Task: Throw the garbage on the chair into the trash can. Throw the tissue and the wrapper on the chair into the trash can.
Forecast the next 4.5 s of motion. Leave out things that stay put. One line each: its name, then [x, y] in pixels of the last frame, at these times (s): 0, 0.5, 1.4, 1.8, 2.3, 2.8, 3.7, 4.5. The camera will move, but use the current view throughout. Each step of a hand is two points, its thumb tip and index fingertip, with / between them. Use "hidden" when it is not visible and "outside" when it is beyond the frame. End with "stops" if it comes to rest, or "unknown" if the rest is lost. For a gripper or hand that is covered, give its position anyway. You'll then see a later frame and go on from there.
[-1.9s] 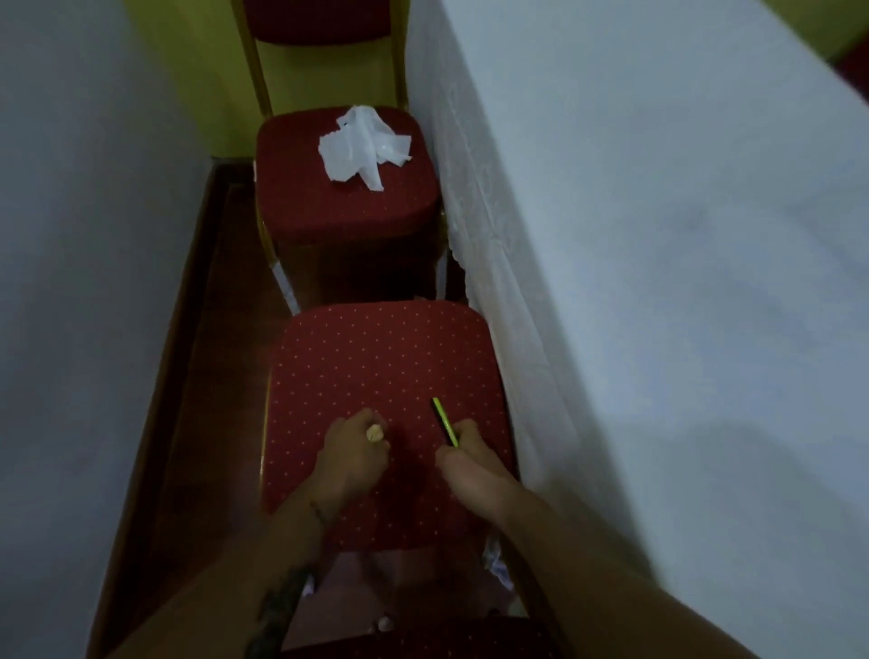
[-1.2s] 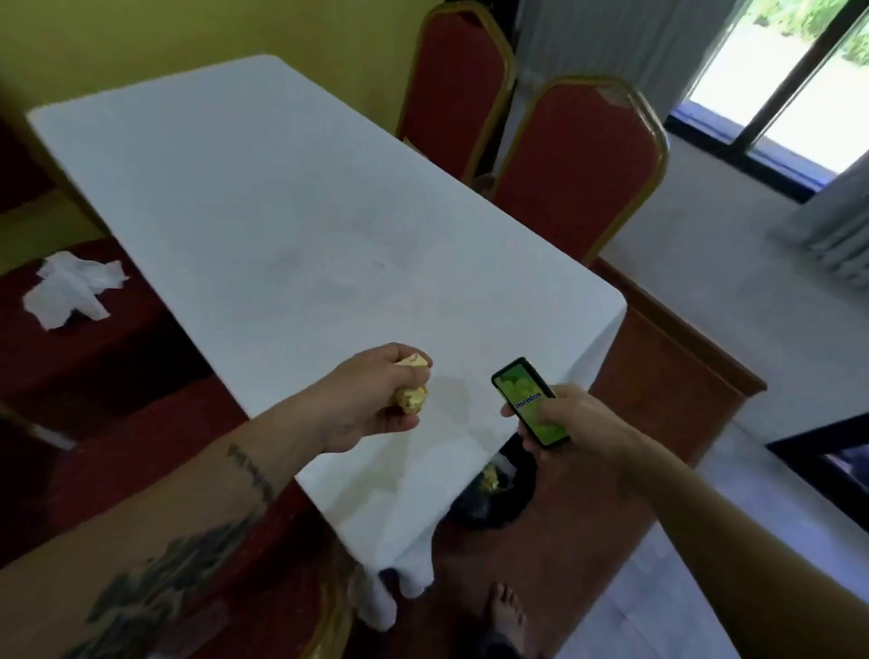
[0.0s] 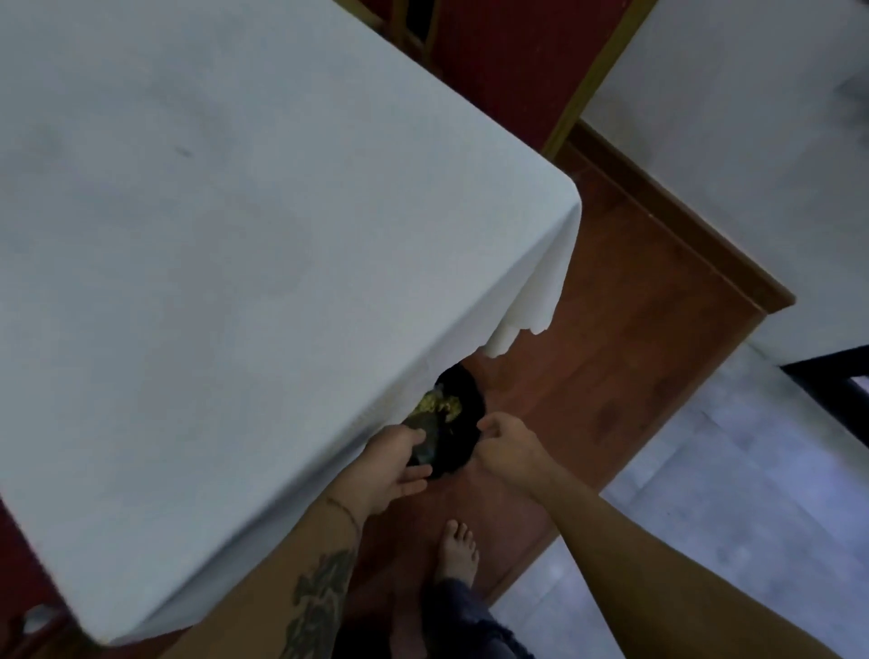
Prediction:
left hand: [425, 434]/[417, 432] [332, 511]/[353, 499] unknown
right hand: [483, 445]/[479, 425] [453, 488]/[446, 440] outside outside outside outside outside outside

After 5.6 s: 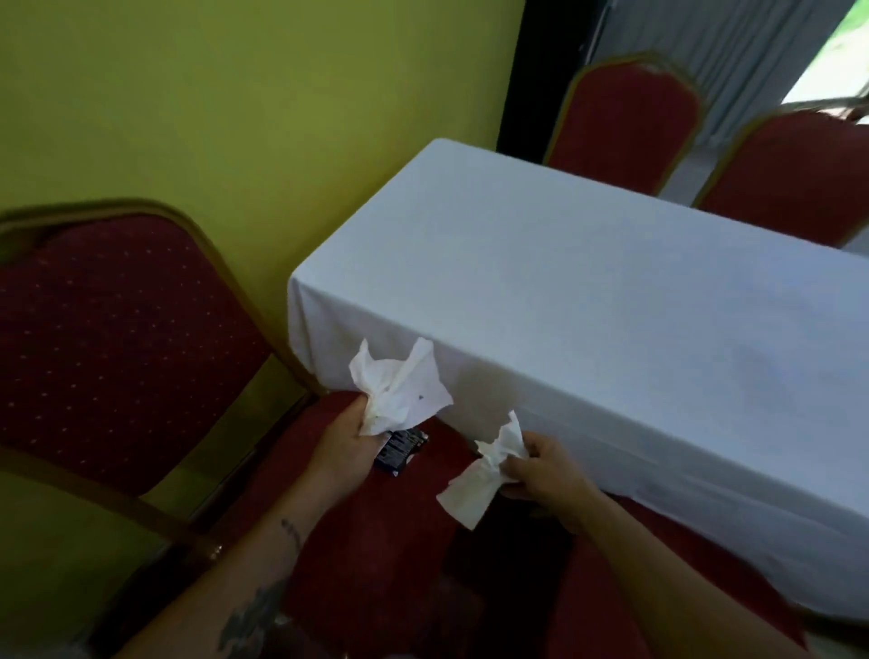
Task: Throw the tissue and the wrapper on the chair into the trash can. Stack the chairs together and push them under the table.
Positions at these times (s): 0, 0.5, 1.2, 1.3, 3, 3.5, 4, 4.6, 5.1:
white tissue with black wrapper: [398, 399] [836, 481] outside outside [855, 508] [809, 507] stops
small white tissue: [483, 474] outside outside outside outside outside hidden hidden hidden
red chair with gold frame: [652, 598] [652, 598] [652, 598] [652, 598] [652, 598] [652, 598] [652, 598] [652, 598] outside
left hand: [395, 430]/[401, 402] outside outside outside outside outside/[837, 505] outside outside outside
right hand: [502, 465]/[495, 452] outside outside outside outside outside outside outside outside

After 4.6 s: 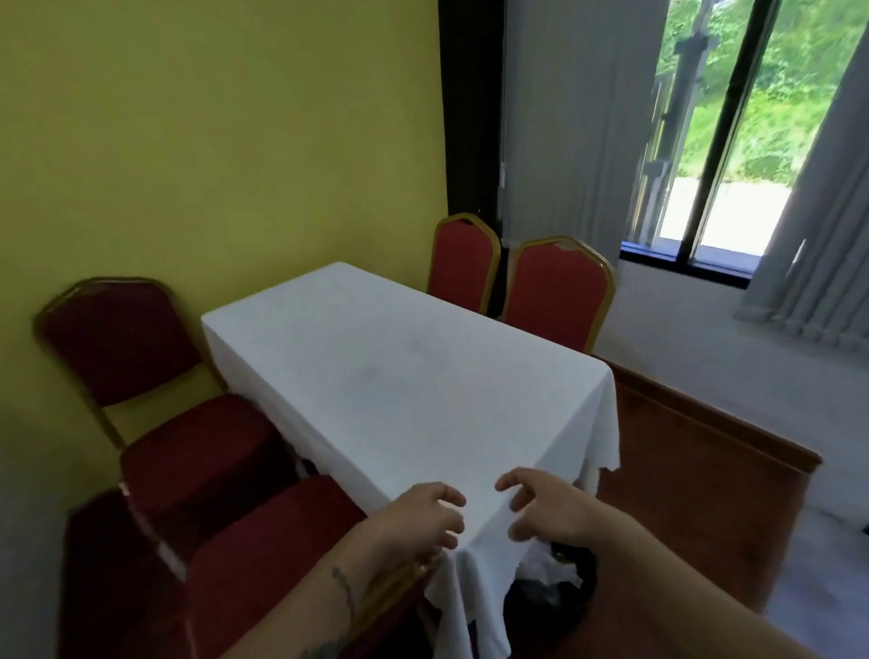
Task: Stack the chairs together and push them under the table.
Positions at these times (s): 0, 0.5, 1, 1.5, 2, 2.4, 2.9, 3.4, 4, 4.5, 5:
red chair with gold frame: [278, 571] [274, 601] [290, 611] [310, 612] [288, 622] [282, 613] [267, 607] [270, 569] [278, 536] [257, 519] hidden
left hand: [459, 529]/[467, 511] outside/[335, 625] outside/[341, 632] outside outside outside [28, 635]/[61, 611] [71, 548]/[69, 546] [144, 469]/[157, 470] [32, 413]/[46, 412] outside
right hand: [511, 534]/[498, 492] [384, 619]/[382, 582] [398, 616]/[392, 592] outside outside outside outside outside/[148, 652] [160, 583]/[202, 558] [34, 460]/[94, 436] [10, 388]/[45, 367]

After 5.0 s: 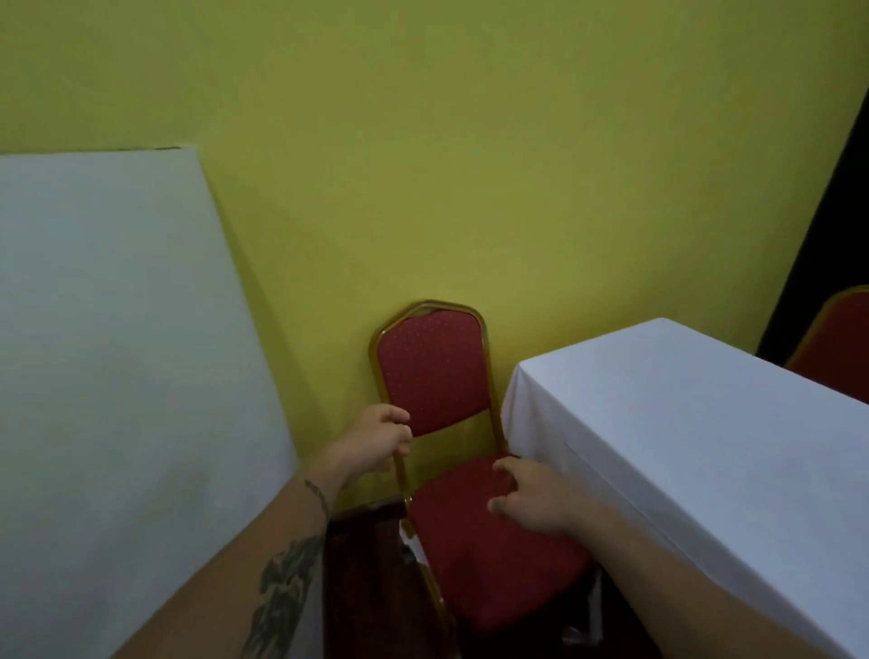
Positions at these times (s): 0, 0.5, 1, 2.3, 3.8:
red chair with gold frame: [464, 469] [464, 469] [454, 440] [400, 523] [504, 517]
left hand: [409, 429]/[412, 418] [377, 349]/[381, 345] [376, 342]/[374, 336] [320, 448]/[325, 435] [426, 430]/[424, 408]
right hand: [485, 500]/[493, 460] [434, 343]/[439, 336] [403, 317]/[414, 316] [303, 382]/[342, 361] [400, 473]/[440, 457]

